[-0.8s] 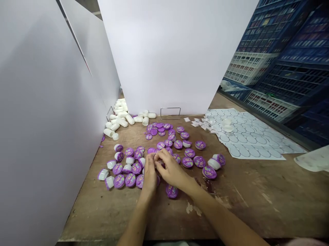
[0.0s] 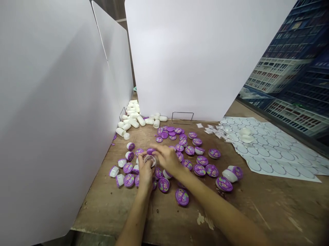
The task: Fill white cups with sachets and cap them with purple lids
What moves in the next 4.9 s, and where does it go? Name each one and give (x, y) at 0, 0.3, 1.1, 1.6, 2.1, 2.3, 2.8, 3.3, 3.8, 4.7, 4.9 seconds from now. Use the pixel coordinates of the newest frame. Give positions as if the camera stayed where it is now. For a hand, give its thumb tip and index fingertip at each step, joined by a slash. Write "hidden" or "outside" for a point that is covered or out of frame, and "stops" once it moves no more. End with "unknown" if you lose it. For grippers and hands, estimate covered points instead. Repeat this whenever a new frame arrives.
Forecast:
white plastic cup: (150, 161) (157, 163) (165, 156) hidden hidden hidden hidden hidden hidden hidden hidden
purple printed lid: (151, 151) (158, 159) (165, 152) hidden hidden hidden hidden hidden hidden hidden hidden
white plastic cup: (126, 136) (126, 136) (126, 136) (126, 136) (136, 133) (140, 132) (163, 146) (173, 154) (174, 160) (146, 155) (149, 157)
purple printed lid: hidden hidden hidden hidden hidden hidden hidden hidden hidden (158, 136) (151, 152)
small white sachet: hidden hidden hidden hidden hidden hidden (213, 127) (175, 155) (175, 160) hidden hidden
left hand: (153, 160)/(148, 153) (155, 156)/(155, 154) (163, 155)/(163, 155) (153, 134)/(152, 136) unknown
right hand: (156, 151)/(150, 147) (160, 167)/(154, 158) (165, 159)/(162, 151) (159, 149)/(157, 143) (170, 133)/(169, 133) (186, 126)/(187, 124) (212, 127)/(210, 129) (202, 170)/(200, 170) (193, 169)/(192, 172) (159, 140)/(157, 136) (154, 146)/(154, 144)

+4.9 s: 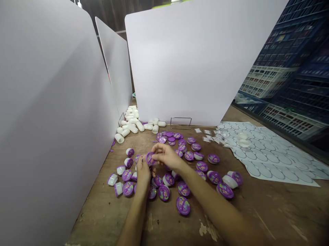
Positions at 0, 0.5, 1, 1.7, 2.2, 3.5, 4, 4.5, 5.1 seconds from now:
white plastic cup: (148, 164) (161, 165) (164, 162) (167, 162) (165, 160) (199, 199) stops
purple printed lid: (151, 159) (162, 160) (166, 159) (168, 158) (167, 157) (200, 196) (202, 197) stops
stack of white cups: (119, 138) (119, 138) (119, 138) (119, 138) (119, 138) (119, 133) (139, 141) (144, 141) (149, 134)
left hand: (149, 154)/(150, 158) (159, 158)/(160, 155) (167, 162)/(162, 156) (166, 161)/(163, 157) (170, 162)/(165, 155) (124, 137)/(123, 135) (136, 140)/(136, 139) (134, 137)/(131, 136) (141, 132)/(139, 133)
right hand: (153, 153)/(153, 150) (165, 167)/(157, 160) (168, 167)/(161, 157) (168, 165)/(162, 153) (169, 163)/(162, 151) (202, 200)/(195, 186) (145, 145)/(140, 136) (142, 144)/(141, 138) (143, 137)/(147, 132)

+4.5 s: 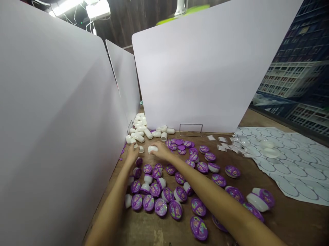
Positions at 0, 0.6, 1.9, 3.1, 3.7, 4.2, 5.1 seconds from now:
stack of white cups: (153, 150) (158, 142) hidden hidden hidden hidden hidden
white plastic cup: hidden (143, 142) (152, 156) (182, 182) (173, 181) (150, 177) (162, 177)
small white sachet: hidden hidden (223, 139) (183, 183) hidden hidden hidden
left hand: (142, 145)/(140, 144) (149, 140)/(147, 141) (149, 149)/(155, 148) (183, 173)/(186, 174) (175, 180)/(175, 173) (153, 174)/(149, 169) (165, 174)/(164, 169)
right hand: (150, 152)/(150, 147) (151, 145)/(155, 140) (215, 141)/(217, 138) outside (176, 184)/(174, 188) (170, 154)/(167, 150) (181, 150)/(178, 149)

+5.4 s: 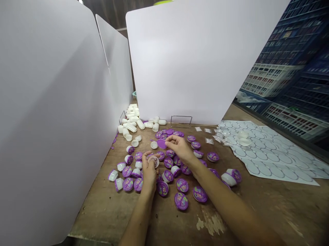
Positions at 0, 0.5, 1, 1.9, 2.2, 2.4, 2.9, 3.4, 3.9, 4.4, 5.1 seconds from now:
white plastic cup: (153, 162) (161, 166) (172, 162) (179, 170) hidden hidden hidden hidden hidden hidden hidden
purple printed lid: (162, 143) (162, 161) (173, 156) (180, 166) hidden hidden hidden hidden hidden hidden hidden
white plastic cup: (154, 145) (154, 145) (154, 145) (154, 145) (154, 138) (150, 138) (172, 155) (176, 164) (181, 170) (144, 164) (157, 165)
small white sachet: (209, 141) (209, 141) (209, 141) (209, 141) (210, 135) (207, 138) (202, 134) (176, 164) hidden hidden hidden
purple printed lid: hidden hidden hidden hidden hidden hidden hidden hidden hidden (160, 135) (157, 161)
small shiny packet: hidden hidden hidden hidden hidden hidden hidden (226, 193) (187, 168) (145, 163) hidden
left hand: (156, 158)/(152, 153) (157, 158)/(161, 153) (172, 163)/(166, 158) (161, 151)/(157, 147) (154, 140)/(154, 141) (154, 138)/(152, 139) (177, 156)/(175, 147) (179, 161)/(182, 159) (180, 164)/(183, 165) (142, 157)/(142, 157) (161, 164)/(158, 153)
right hand: (164, 142)/(163, 143) (168, 168)/(163, 168) (174, 166)/(173, 157) (176, 173)/(174, 168) (209, 139)/(205, 138) (210, 139)/(209, 139) (202, 138)/(201, 138) (223, 182)/(222, 189) (194, 171)/(193, 175) (164, 136)/(159, 135) (162, 165)/(156, 159)

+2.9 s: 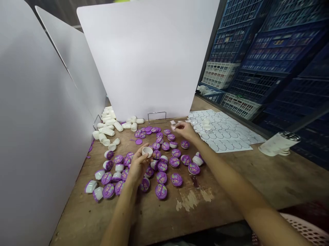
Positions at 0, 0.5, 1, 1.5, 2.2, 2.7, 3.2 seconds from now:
white plastic cup: (147, 152) (153, 159) (157, 163) (120, 167) (133, 165) (142, 160) (142, 157)
small white sachet: (174, 127) (154, 159) hidden hidden hidden hidden hidden
purple printed lid: hidden hidden hidden (137, 134) (133, 161) (143, 156) (143, 152)
small shiny packet: hidden (195, 173) (161, 160) (122, 166) hidden hidden hidden
left hand: (150, 151)/(149, 144) (153, 155)/(156, 153) (155, 158)/(158, 159) (117, 160)/(118, 160) (137, 162)/(134, 153) (140, 157)/(142, 151) (144, 158)/(139, 157)
right hand: (174, 130)/(172, 130) (192, 164)/(192, 170) (166, 162)/(166, 165) (141, 135)/(137, 135) (137, 164)/(131, 159) (148, 163)/(140, 156) (146, 160)/(140, 151)

